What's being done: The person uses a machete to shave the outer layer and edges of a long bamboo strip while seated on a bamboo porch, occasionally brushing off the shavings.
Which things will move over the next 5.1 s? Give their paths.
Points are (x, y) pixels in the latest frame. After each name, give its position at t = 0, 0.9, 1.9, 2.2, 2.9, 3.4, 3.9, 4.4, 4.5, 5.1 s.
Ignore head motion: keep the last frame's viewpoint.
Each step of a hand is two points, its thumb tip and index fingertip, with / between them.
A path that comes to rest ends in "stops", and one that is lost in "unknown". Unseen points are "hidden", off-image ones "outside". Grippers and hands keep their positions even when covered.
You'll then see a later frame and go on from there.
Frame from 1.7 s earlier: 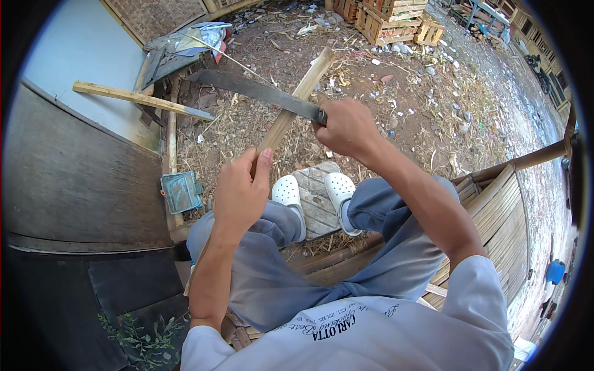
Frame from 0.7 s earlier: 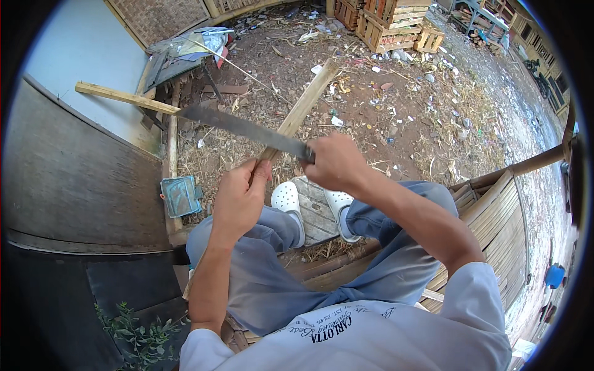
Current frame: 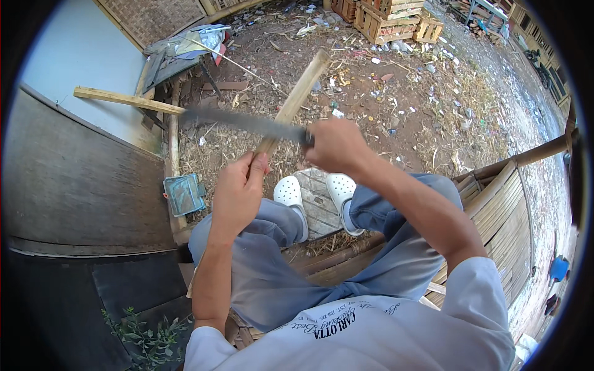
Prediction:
machete with black handle: (258, 125) (372, 45) (241, 164) (332, 63) (242, 147) (237, 148) (262, 105) (246, 151) (240, 158) (391, 66)
long bamboo strip: (271, 141) (281, 137) (281, 136) (276, 145) (270, 129) (270, 127) (265, 147) (278, 139) (277, 140) (267, 145)
left hand: (260, 153)/(262, 173) (269, 151)/(276, 174) (257, 164)/(264, 185) (251, 173)/(260, 192) (245, 167)/(252, 176) (245, 164)/(252, 178) (248, 173)/(251, 190) (251, 177)/(256, 190) (250, 179)/(256, 191) (233, 208)/(244, 224)
right hand: (310, 135)/(318, 137) (340, 62)/(345, 69) (299, 169)/(308, 165) (334, 104)/(343, 113) (295, 164)/(302, 161) (294, 164)/(299, 162) (310, 129)/(317, 129) (298, 166)/(306, 165) (296, 174)/(304, 173) (383, 73)/(391, 80)

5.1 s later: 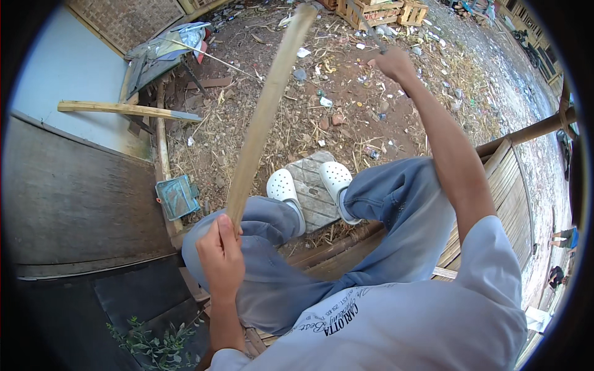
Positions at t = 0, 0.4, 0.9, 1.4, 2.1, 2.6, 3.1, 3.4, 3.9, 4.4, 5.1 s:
machete with black handle: (379, 50) (361, 26) (342, 43) (239, 146) (300, 57) (249, 135) (239, 156) (250, 120) (263, 79) (246, 116) (253, 154)
long bamboo strip: (255, 139) (285, 149) (272, 143) (275, 133) (255, 140) (262, 158) (277, 144) (266, 154) (258, 152) (263, 154) (271, 174)
left hand: (225, 209)/(238, 225) (230, 221)/(242, 239) (263, 157)/(265, 185) (263, 156)/(264, 172) (245, 154)/(250, 178) (251, 167)/(259, 189) (262, 167)/(267, 175) (257, 166)/(260, 181) (250, 159)/(255, 174) (255, 168)/(258, 186) (258, 183)/(269, 204)
right hand: (370, 57)/(379, 65) (344, 31)/(337, 49) (319, 69)/(326, 75) (302, 165)/(308, 157) (323, 69)/(332, 75) (300, 164)/(310, 162) (300, 174)/(307, 167) (305, 141)/(313, 138) (311, 107)/(319, 106) (306, 127)/(312, 125) (299, 175)/(311, 158)

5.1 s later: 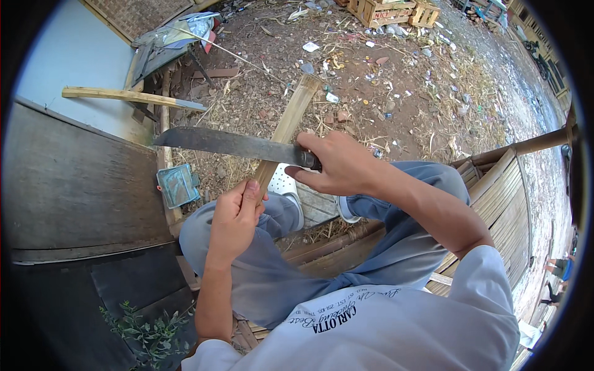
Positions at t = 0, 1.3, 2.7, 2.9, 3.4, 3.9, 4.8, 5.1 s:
machete with black handle: (251, 147) (272, 72) (327, 56) (280, 97) (240, 168) (245, 152) (248, 152) (354, 63)
long bamboo strip: (267, 169) (255, 153) (268, 162) (266, 161) (271, 154) (258, 175) (261, 182) (289, 184)
left hand: (254, 177)/(264, 199) (244, 165)/(254, 193) (248, 180)/(257, 208) (247, 180)/(255, 207) (252, 182)/(257, 206) (251, 184)/(255, 197) (255, 197)/(259, 211) (271, 203)/(277, 226)
right hand: (296, 171)/(309, 154) (323, 104)/(326, 102) (340, 103)/(346, 110) (325, 118)/(330, 123) (297, 179)/(305, 172) (301, 172)/(309, 165) (308, 160)/(312, 157) (344, 81)/(356, 97)

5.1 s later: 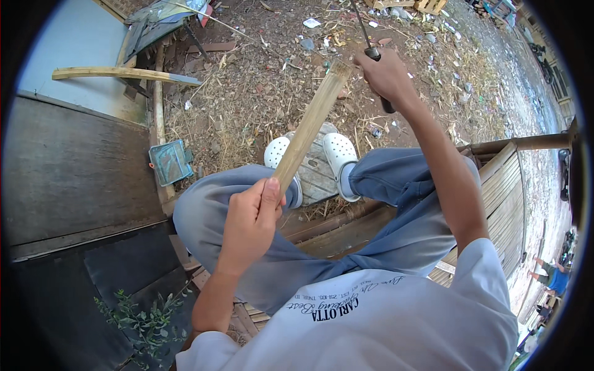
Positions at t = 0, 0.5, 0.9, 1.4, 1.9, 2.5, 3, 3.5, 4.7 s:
machete with black handle: (366, 35) outside (443, 5) (440, 1) (457, 8) (232, 157) (356, 58) (238, 173) (244, 157)
long bamboo strip: (293, 158) (295, 129) (300, 126) (300, 117) (300, 125) (272, 108) (267, 120) (276, 114) (265, 119)
left hand: (273, 178)/(279, 203) (264, 161)/(269, 189) (256, 175)/(256, 195) (239, 187)/(244, 200) (239, 191)/(245, 195) (260, 163)/(266, 175) (259, 196)/(263, 206) (265, 185)/(266, 185) (272, 197)/(270, 199)
right hand: (354, 53)/(365, 71) outside/(393, 17) outside/(419, 15) (415, 1)/(417, 11) (431, 1)/(433, 13) (300, 161)/(307, 149) (350, 71)/(356, 78) (304, 163)/(308, 150) (315, 145)/(317, 133)

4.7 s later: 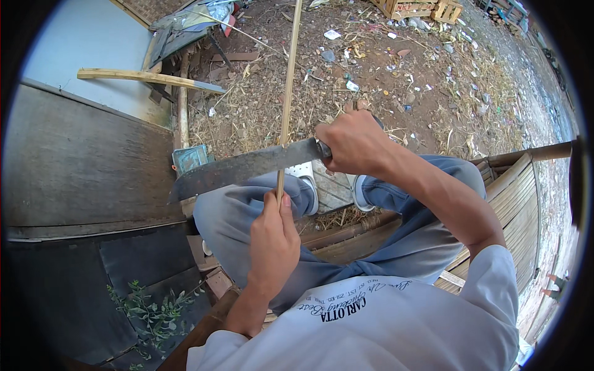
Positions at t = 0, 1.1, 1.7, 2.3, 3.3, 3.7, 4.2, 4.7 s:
machete with black handle: (265, 160) (298, 58) (369, 31) (357, 37) (418, 22) outside (293, 32) (295, 23)
long bamboo strip: (285, 125) (303, 149) (299, 137) (296, 115) (328, 54) (297, 36) (253, 57) (252, 71)
left hand: (287, 197)/(286, 199) (276, 218)/(289, 243) (267, 233)/(280, 255) (293, 204)/(306, 215) (220, 78)/(247, 79) (298, 79)/(297, 71) (240, 50)/(247, 45) (258, 60)/(256, 51)
right hand: (331, 152)/(333, 141) (348, 107)/(351, 108) (360, 60)/(369, 74) (335, 64)/(340, 81) (382, 6)/(383, 16) (298, 37)/(303, 39) (287, 81)/(290, 79) (288, 73)/(293, 73)

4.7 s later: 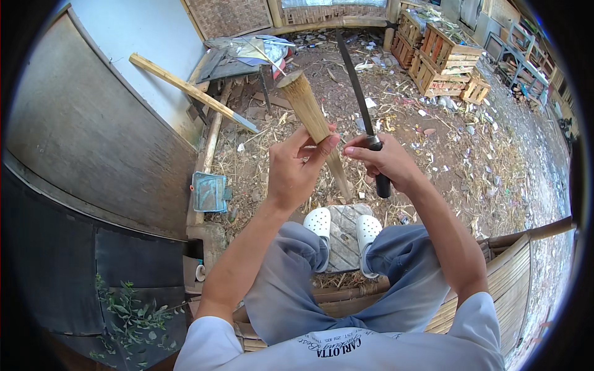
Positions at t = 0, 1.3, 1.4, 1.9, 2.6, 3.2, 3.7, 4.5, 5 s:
machete with black handle: (363, 107) (400, 102) (399, 103) (390, 100) (357, 112) (368, 89) (332, 108) (343, 120) (406, 80)
long bamboo strip: (325, 144) (346, 168) (347, 169) (336, 165) (317, 132) (330, 85) (285, 155) (371, 183) (384, 169)
left hand: (334, 137)/(331, 126) (347, 160)/(351, 144) (345, 158)/(348, 144) (336, 141)/(333, 132) (291, 115)/(288, 111) (317, 102)/(313, 98) (214, 174)/(219, 168) (354, 238)/(353, 233) (365, 233)/(370, 225)
right hand: (348, 151)/(348, 149) (359, 134)/(353, 127) (357, 136)/(350, 128) (355, 131)/(351, 126) (346, 131)/(350, 143) (356, 110)/(362, 118) (322, 125)/(337, 139) (358, 142)/(373, 146) (393, 117)/(387, 116)

